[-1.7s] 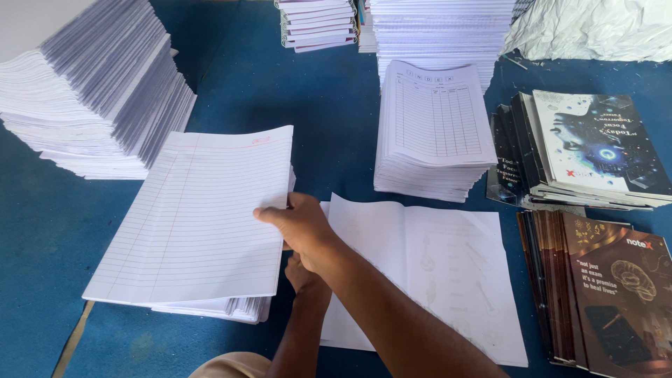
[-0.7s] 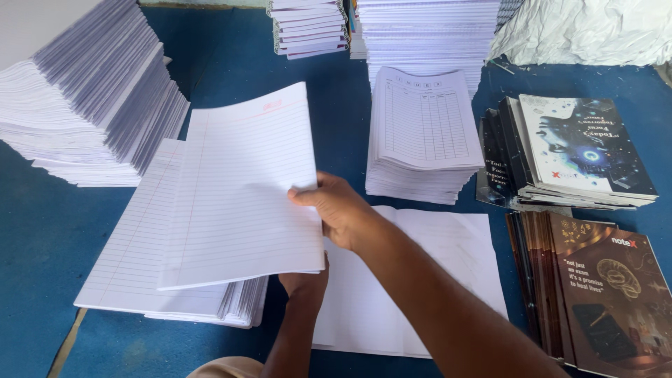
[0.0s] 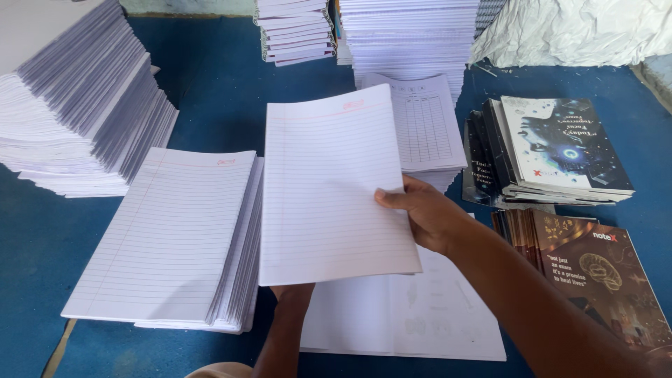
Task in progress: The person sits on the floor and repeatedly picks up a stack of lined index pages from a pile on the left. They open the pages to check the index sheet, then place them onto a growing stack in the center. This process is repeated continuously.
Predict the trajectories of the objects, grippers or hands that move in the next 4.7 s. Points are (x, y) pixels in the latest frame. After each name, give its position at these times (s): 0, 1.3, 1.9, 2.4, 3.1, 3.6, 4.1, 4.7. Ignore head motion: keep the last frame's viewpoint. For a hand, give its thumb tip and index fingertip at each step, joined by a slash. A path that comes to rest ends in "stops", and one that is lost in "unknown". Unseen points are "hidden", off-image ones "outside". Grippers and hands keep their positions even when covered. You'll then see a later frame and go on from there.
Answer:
bundle of lined pages: (334, 187) (435, 280) (447, 281) (443, 279) (442, 279) (443, 282) (447, 281) (462, 280)
folded white index sheet: (394, 305) (342, 285) (350, 284) (349, 284) (349, 283) (352, 283) (380, 280) (427, 284)
left hand: (316, 245)/(296, 240) (310, 261)/(301, 260) (306, 260)/(295, 259) (306, 260)/(296, 258) (308, 258)/(300, 258) (327, 255)/(324, 258) (366, 250)/(373, 253) (385, 295)/(399, 280)
right hand: (376, 194)/(370, 185) (470, 283)/(469, 277) (481, 289)/(480, 282) (477, 285)/(480, 278) (474, 284)/(478, 274) (472, 287)/(479, 278) (470, 288)/(475, 280) (467, 289)/(470, 284)

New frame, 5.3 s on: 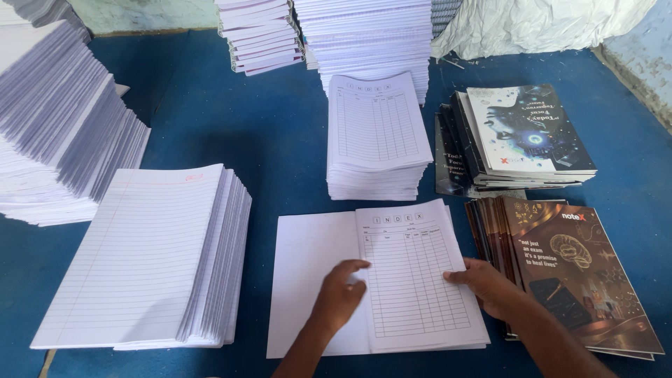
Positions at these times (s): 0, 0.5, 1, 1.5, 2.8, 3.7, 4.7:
folded white index sheet: (414, 275) (410, 277) (390, 256) (391, 230) (403, 247) (393, 238) (349, 208)
left hand: (363, 288)/(368, 267) (345, 262)/(342, 258) (341, 244)/(346, 243) (337, 245)/(346, 234) (363, 262)/(367, 254) (353, 253)/(359, 246) (317, 226)/(318, 217)
right hand: (445, 275)/(444, 271) (440, 276)/(438, 268) (428, 262)/(423, 252) (428, 255)/(420, 249) (437, 260)/(439, 209) (432, 251)/(428, 248) (415, 265)/(405, 263)

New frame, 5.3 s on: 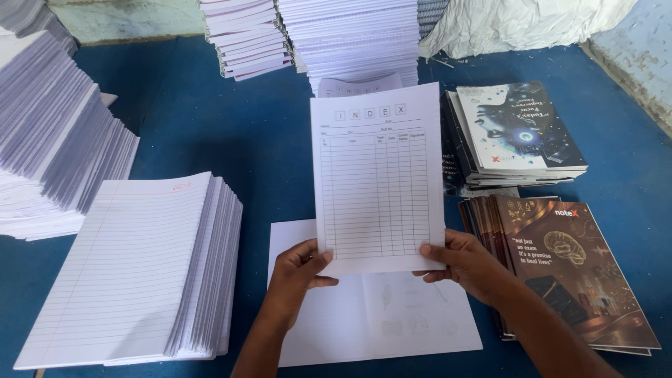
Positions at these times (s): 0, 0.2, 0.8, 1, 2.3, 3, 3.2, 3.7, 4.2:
folded white index sheet: (379, 181) (381, 182) (384, 144) (389, 122) (366, 120) stops
left hand: (331, 251)/(336, 248) (336, 255)/(339, 255) (341, 202)/(339, 192) (345, 179)/(341, 172) (328, 160)/(326, 158) (334, 145)/(329, 152) (335, 149)/(328, 153) (337, 156)/(325, 152) (338, 156)/(322, 117)
right hand: (423, 245)/(413, 246) (424, 244)/(415, 246) (427, 195)/(420, 197) (430, 169)/(426, 169) (403, 150)/(414, 148) (400, 151)/(404, 150) stops

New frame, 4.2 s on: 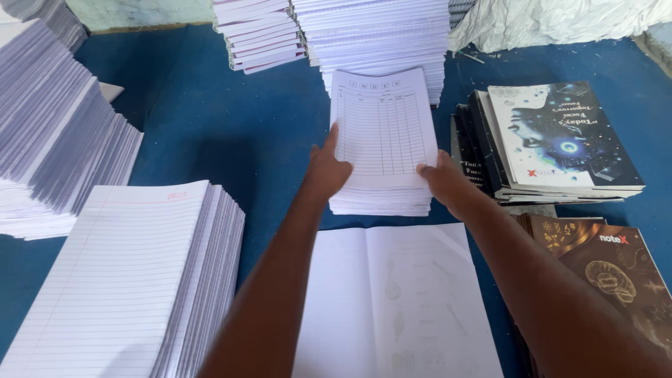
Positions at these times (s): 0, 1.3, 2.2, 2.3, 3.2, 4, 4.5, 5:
left hand: (349, 166)/(332, 120) (376, 126)/(349, 102) (375, 128)/(346, 106) (375, 128)/(342, 96) (382, 128)/(336, 97) (366, 120)/(336, 96) (366, 130)/(339, 102) (364, 161)/(345, 133)
right hand: (419, 164)/(427, 158) (419, 159)/(425, 148) (386, 110)/(411, 86) (386, 109)/(411, 85) (388, 110)/(411, 87) (391, 130)/(418, 103) (373, 149)/(418, 105) (373, 150)/(417, 105)

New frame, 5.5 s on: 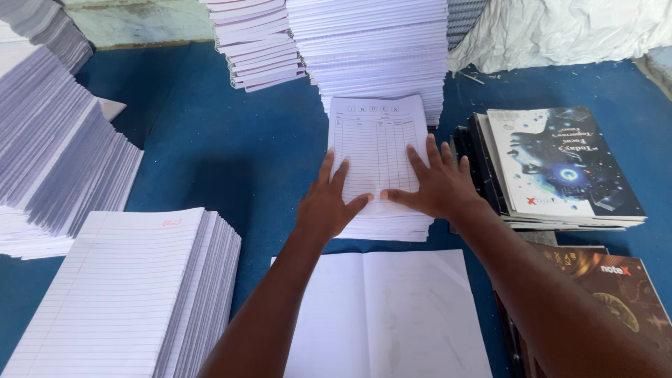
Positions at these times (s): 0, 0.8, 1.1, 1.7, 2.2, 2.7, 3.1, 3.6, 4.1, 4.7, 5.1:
left hand: (371, 199)/(341, 162) (364, 206)/(318, 177) (342, 275)/(316, 243) (310, 330)/(297, 300) (299, 322)/(248, 295) (275, 308)/(264, 301) (276, 310)/(267, 309) (280, 330)/(265, 310) (288, 339)/(282, 333) stops
right hand: (383, 198)/(412, 147) (414, 253)/(429, 211) (416, 280)/(431, 237) (402, 355)/(416, 312) (395, 364)/(412, 327) (388, 365)/(410, 329) (387, 367)/(410, 329) (387, 368)/(409, 326) (386, 369)/(407, 325) (386, 346)/(411, 323) (308, 303)/(346, 267)

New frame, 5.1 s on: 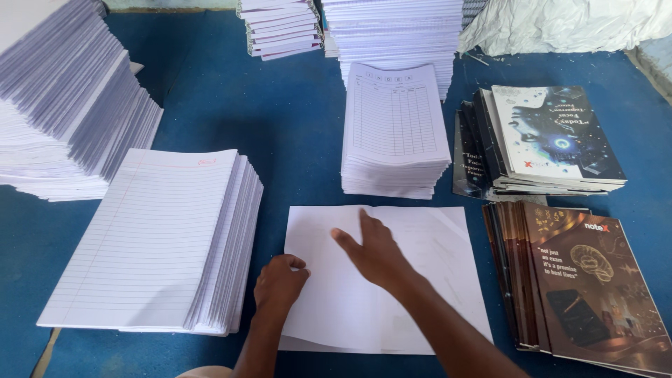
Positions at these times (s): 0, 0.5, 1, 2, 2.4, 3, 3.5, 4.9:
bundle of lined pages: (146, 235) (146, 235) (147, 234) (160, 234) (181, 231) (208, 218) (309, 192) (450, 272)
folded white index sheet: (378, 278) (376, 277) (379, 278) (380, 278) (381, 278) (380, 276) (391, 305) (341, 278)
left hand: (306, 273)/(301, 267) (303, 258)/(285, 240) (311, 268)/(302, 268) (310, 269)/(300, 259) (308, 261)/(294, 247) (308, 266)/(299, 252) (307, 258)/(300, 239) (303, 275)/(300, 263)
right hand: (332, 233)/(363, 211) (229, 231)/(273, 199) (179, 245)/(226, 210) (229, 222)/(237, 226) (222, 223)/(230, 223) (249, 207)/(254, 198) (355, 190)/(351, 182) (481, 271)/(482, 264)

